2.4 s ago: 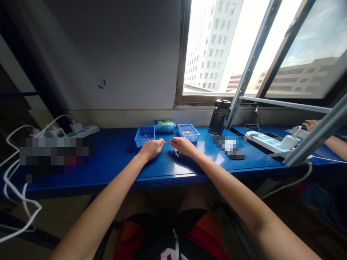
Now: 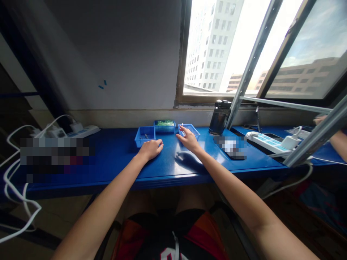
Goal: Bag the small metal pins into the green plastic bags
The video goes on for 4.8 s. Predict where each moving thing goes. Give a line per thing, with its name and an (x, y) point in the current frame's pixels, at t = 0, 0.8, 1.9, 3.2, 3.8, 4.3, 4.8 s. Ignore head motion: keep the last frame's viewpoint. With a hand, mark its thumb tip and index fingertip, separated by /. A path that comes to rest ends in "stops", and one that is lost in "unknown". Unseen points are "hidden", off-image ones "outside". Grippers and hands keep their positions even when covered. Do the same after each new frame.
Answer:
blue plastic tray: (190, 131) (188, 133) (184, 132) (181, 133) (179, 133) stops
bunch of small metal pins: (187, 133) (188, 133) (184, 133) hidden (176, 136) (174, 139) (172, 142)
left hand: (163, 145)/(161, 146) (163, 146)/(162, 146) (173, 158)/(176, 153) (174, 159)/(175, 150) unknown
right hand: (178, 135)/(178, 127) (196, 131)/(199, 132) (188, 128)/(191, 130) (181, 130)/(185, 129) (179, 133)/(182, 129) (178, 134)/(180, 129) (176, 136)/(177, 130)

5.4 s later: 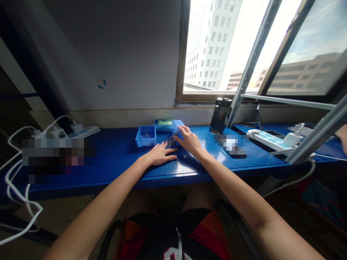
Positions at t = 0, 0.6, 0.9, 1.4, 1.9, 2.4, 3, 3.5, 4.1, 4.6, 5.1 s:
blue plastic tray: (178, 129) (175, 128) (173, 127) (174, 127) (175, 127) (176, 127) (178, 125) (182, 122) (193, 125) (191, 129) (190, 132)
right hand: (176, 137)/(178, 127) (174, 138)/(174, 128) (173, 139)/(172, 129) (174, 138)/(172, 130) (176, 137)/(174, 129) (177, 136)/(175, 128) (179, 134)/(179, 125) (183, 131)/(183, 123) (199, 123)/(203, 121) (199, 128)/(203, 126) (197, 130)/(201, 128)

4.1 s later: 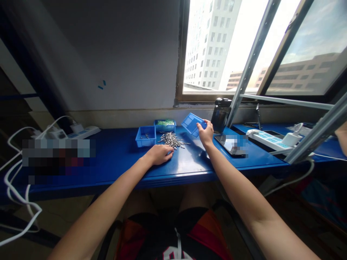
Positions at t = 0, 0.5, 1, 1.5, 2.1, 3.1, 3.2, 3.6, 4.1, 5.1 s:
blue plastic tray: (193, 125) (191, 129) (189, 132) stops
right hand: (199, 124)/(203, 121) (199, 128)/(202, 126) (197, 131)/(200, 128) (195, 132)/(197, 129) (190, 133)/(193, 130) (174, 148)/(174, 149) (175, 147)/(174, 147) (176, 144)/(174, 145) (176, 147)/(171, 147) (175, 146)/(174, 147)

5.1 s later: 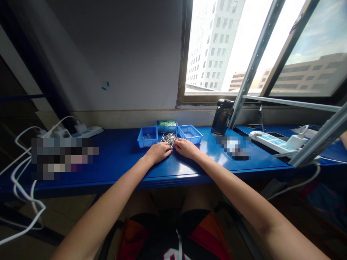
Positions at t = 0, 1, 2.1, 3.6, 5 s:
blue plastic tray: (148, 136) (148, 136) (150, 134) (162, 128) (164, 125)
left hand: (171, 151)/(171, 151) (147, 133)/(144, 131) (155, 139)/(146, 138) (169, 139)/(170, 132) (167, 140)/(174, 136)

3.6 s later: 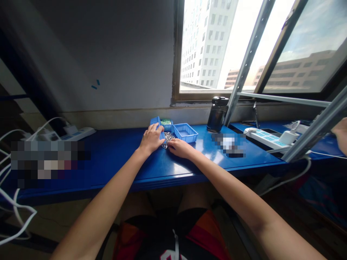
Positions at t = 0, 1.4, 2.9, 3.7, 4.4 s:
blue plastic tray: (156, 128) (158, 125) (156, 124) (137, 131) (133, 137)
left hand: (164, 139)/(164, 132) (161, 140)/(168, 136) (156, 143)/(163, 139) (140, 133)/(135, 128) (151, 145)/(153, 142)
right hand: (170, 148)/(169, 148) (170, 148)/(168, 148) (170, 148)/(169, 149) (170, 148)/(169, 148) (172, 126)/(170, 127)

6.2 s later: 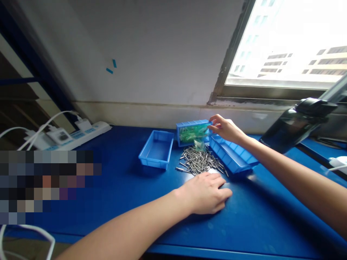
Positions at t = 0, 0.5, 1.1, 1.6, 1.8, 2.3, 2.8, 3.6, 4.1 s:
blue plastic tray: (194, 133) (194, 131) (193, 142) (192, 139) (192, 142) (195, 143) (196, 142) (199, 134) (199, 120)
bunch of green plastic bags: (194, 134) (194, 143) (194, 157) stops
right hand: (208, 127)/(208, 122) (213, 134)/(212, 130) (215, 150)/(217, 151) (213, 146)/(214, 146) (212, 149)/(216, 147) (208, 151)/(200, 139) (208, 147)/(203, 137) (208, 143)/(208, 128) (205, 128)/(207, 115)

